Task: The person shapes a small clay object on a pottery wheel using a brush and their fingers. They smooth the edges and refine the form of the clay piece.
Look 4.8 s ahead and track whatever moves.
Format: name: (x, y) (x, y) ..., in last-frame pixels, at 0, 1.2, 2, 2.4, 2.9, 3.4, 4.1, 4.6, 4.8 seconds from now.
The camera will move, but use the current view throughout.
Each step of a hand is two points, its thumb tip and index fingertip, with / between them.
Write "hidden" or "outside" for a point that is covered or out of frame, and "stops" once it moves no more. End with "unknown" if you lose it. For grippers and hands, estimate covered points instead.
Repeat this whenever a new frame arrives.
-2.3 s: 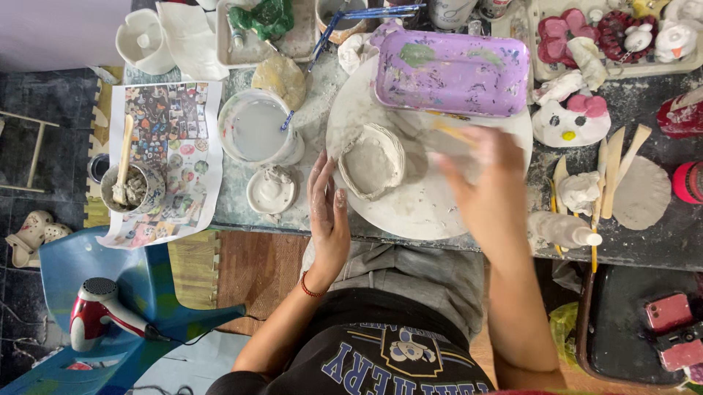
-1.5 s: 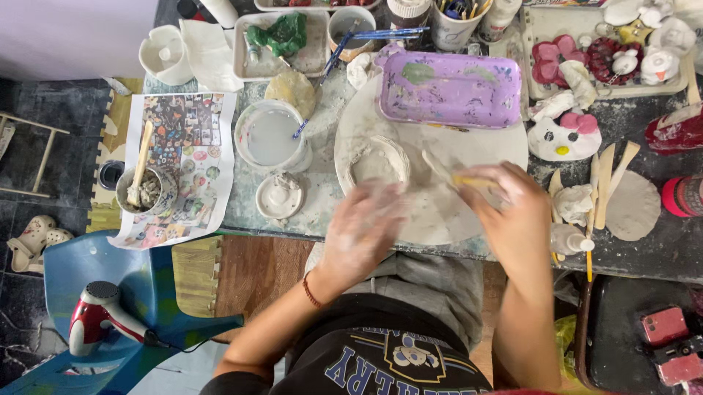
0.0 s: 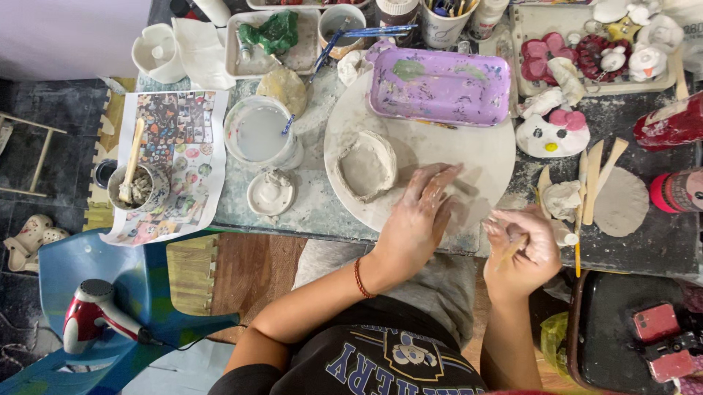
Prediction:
thin yellow-handled brush: (509, 250) (429, 298) (426, 236) (451, 265) (428, 278) (430, 272) (426, 292) (485, 259) (474, 253)
left hand: (450, 206)/(460, 173) (415, 267)/(420, 256) (386, 239)/(381, 213) (404, 237)/(407, 212) (401, 236)/(416, 223) (386, 238)/(398, 220) (391, 247)/(401, 235) (375, 228)/(378, 207) (400, 240)/(393, 227)
right hand: (491, 219)/(503, 212) (418, 272)/(421, 252) (404, 213)/(415, 223) (409, 221)/(414, 213) (408, 237)/(410, 218) (406, 233)/(409, 218) (401, 247)/(404, 231) (450, 228)/(448, 243) (443, 229)/(439, 244)

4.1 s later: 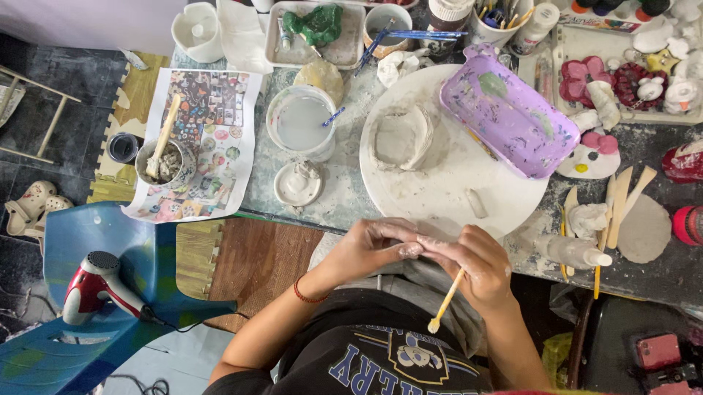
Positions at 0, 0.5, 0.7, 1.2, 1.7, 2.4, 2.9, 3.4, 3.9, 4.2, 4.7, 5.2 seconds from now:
thin yellow-handled brush: (448, 298) (509, 271) (498, 264) (466, 289) (478, 269) (461, 295) (452, 296) (436, 301) (455, 247) (432, 219) (423, 202) (425, 182)
thin gray clay strip: hidden hidden hidden (433, 241) (438, 235) (424, 238) (412, 242) (401, 250) (415, 204) (412, 198) (397, 196) (383, 193)
left hand: (416, 251)/(426, 240) (402, 231)/(407, 210) (426, 245)/(421, 231) (434, 253)/(429, 241) (428, 239)/(430, 235) (417, 242)/(423, 243) (413, 252)/(421, 244) (405, 255)/(411, 254) (396, 228)/(402, 203) (397, 225)/(403, 205) (397, 227)/(404, 209) (394, 217)/(397, 202)
right hand: (425, 252)/(431, 237) (477, 238)/(470, 252) (471, 238)/(460, 253) (444, 240)/(440, 249) (453, 235)/(448, 235) (429, 257)/(436, 237) (420, 260)/(422, 236) (412, 265)/(409, 242) (434, 209)/(435, 198) (417, 197)/(422, 185) (419, 190)/(426, 178) (418, 180)/(425, 173)

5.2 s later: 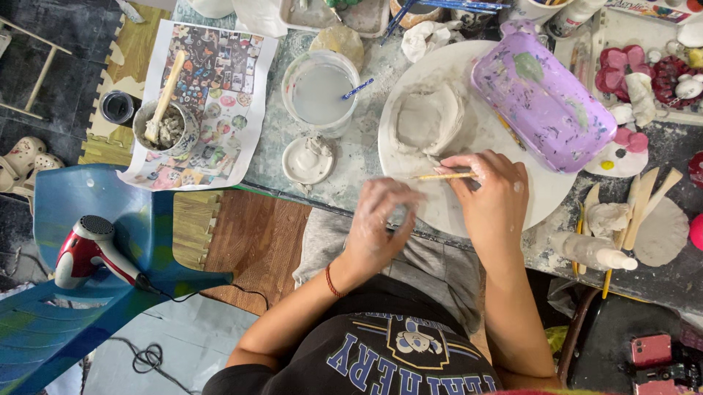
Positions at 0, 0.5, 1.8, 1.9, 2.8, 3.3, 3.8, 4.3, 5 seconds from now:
thin yellow-handled brush: (448, 176) (457, 191) (509, 183) (530, 206) (569, 268) (583, 332) (568, 337) (461, 289) (451, 303)
clear spray bottle: (593, 252) (593, 252) (593, 252) (593, 252) (600, 255) (558, 271) (511, 279) (474, 246) (458, 255)
thin gray clay strip: (403, 184) (388, 180) (432, 217) (431, 217) (471, 235) (470, 225) (463, 220) (433, 194) (420, 185)
left hand: (412, 210)/(418, 196) (420, 184)/(403, 141) (432, 226)/(427, 215) (432, 225)/(428, 212) (462, 238)/(468, 230) (459, 233)/(470, 222) (451, 225)/(456, 215) (427, 203)/(427, 195) (414, 195)/(413, 188)
right hand: (441, 172)/(450, 166) (449, 183)/(458, 173) (527, 181)/(527, 158) (543, 196)/(541, 194) (565, 245)/(632, 255) (588, 294)/(634, 249) (538, 288)/(570, 222) (445, 240)/(485, 222) (434, 253)/(456, 237)

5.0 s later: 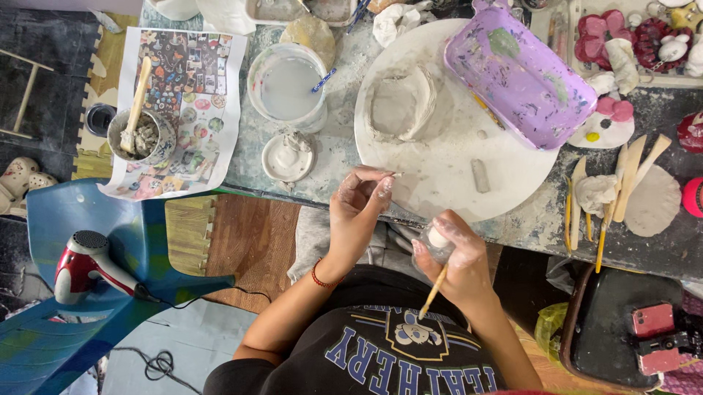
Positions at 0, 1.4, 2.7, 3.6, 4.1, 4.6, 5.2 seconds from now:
thin yellow-handled brush: (434, 291) (522, 314) (433, 167) (513, 185) (503, 208) (497, 209) (500, 220)
clear spray bottle: (437, 242) (565, 214) stops
thin gray clay strip: (394, 174) (399, 132) (398, 135) (394, 137) hidden hidden hidden
left hand: (388, 185)/(387, 178) (397, 142)/(396, 132) (396, 151)/(371, 143) (400, 148)/(369, 144) (396, 145)/(370, 145) (406, 151)/(377, 141) (398, 149)/(373, 147)
right hand: (415, 242)/(435, 224) (546, 291)/(589, 280) (416, 144)/(424, 136) (499, 174)/(504, 158) (484, 201)/(467, 184) (479, 202)/(467, 186) (479, 210)/(466, 188)

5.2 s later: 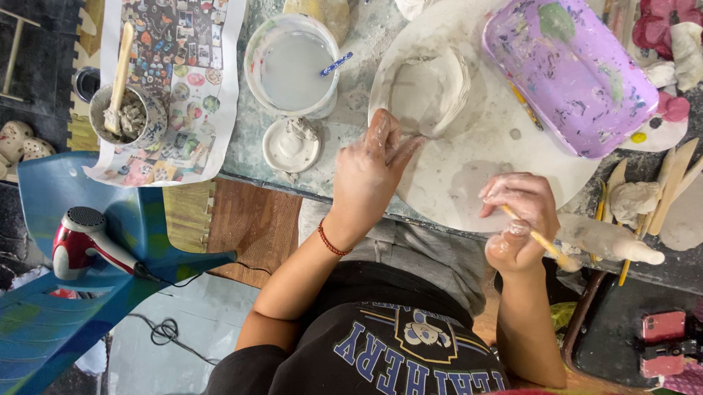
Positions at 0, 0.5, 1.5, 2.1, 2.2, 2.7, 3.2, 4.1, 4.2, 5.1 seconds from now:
thin yellow-handled brush: (538, 238) (536, 194) (496, 152) (490, 144) (483, 138) (475, 114) (486, 121) (475, 132) (466, 128) (444, 151)
left hand: (420, 139)/(392, 137) (407, 159)/(387, 149) (411, 166)/(384, 164) (411, 166)/(384, 163) (412, 166)/(385, 163) (413, 164)/(384, 161) (410, 163)/(383, 162) (413, 163)/(386, 162) (413, 164)/(385, 162) (416, 173)/(392, 173)
right hand: (515, 227)/(498, 193) (505, 186)/(522, 183) (518, 157)/(510, 139) (492, 148)/(499, 139) (486, 135)/(493, 124) (481, 97)/(496, 91) (497, 110)/(510, 105) (492, 132)/(496, 121) (487, 128)/(492, 118) (461, 167)/(463, 157)

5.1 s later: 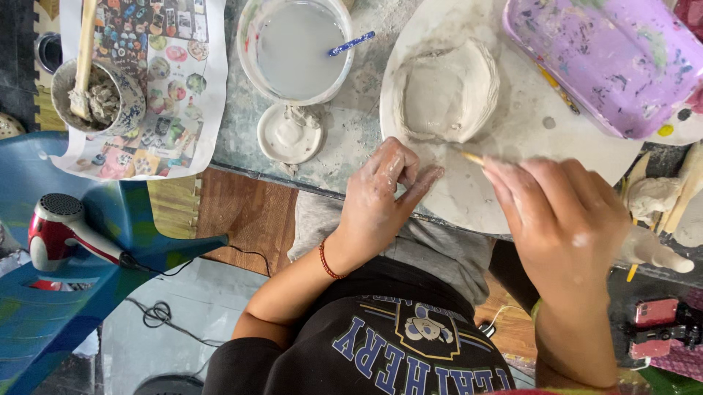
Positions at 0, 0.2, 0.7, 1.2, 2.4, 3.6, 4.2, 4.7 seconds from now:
thin yellow-handled brush: (475, 158) (483, 158) (505, 195) (538, 216) (542, 225) (582, 277) (537, 225) (583, 255)
round white pottery wheel: (513, 103) (511, 106) (514, 107) (515, 109) (508, 102) (518, 102) (534, 110) (535, 109)
left hand: (437, 175)/(411, 177) (436, 180)/(409, 181) (431, 211)/(401, 216) (479, 266)/(451, 253) (480, 259)/(474, 243) (464, 270)/(439, 247) (426, 240)/(409, 217) (421, 225)/(414, 220)
right hand: (492, 177)/(498, 167) (512, 168)/(511, 162) (532, 207)/(539, 206) (551, 235)/(560, 219) (545, 249)/(558, 238) (598, 306)/(607, 285) (536, 229)/(552, 221) (583, 260)/(599, 259)

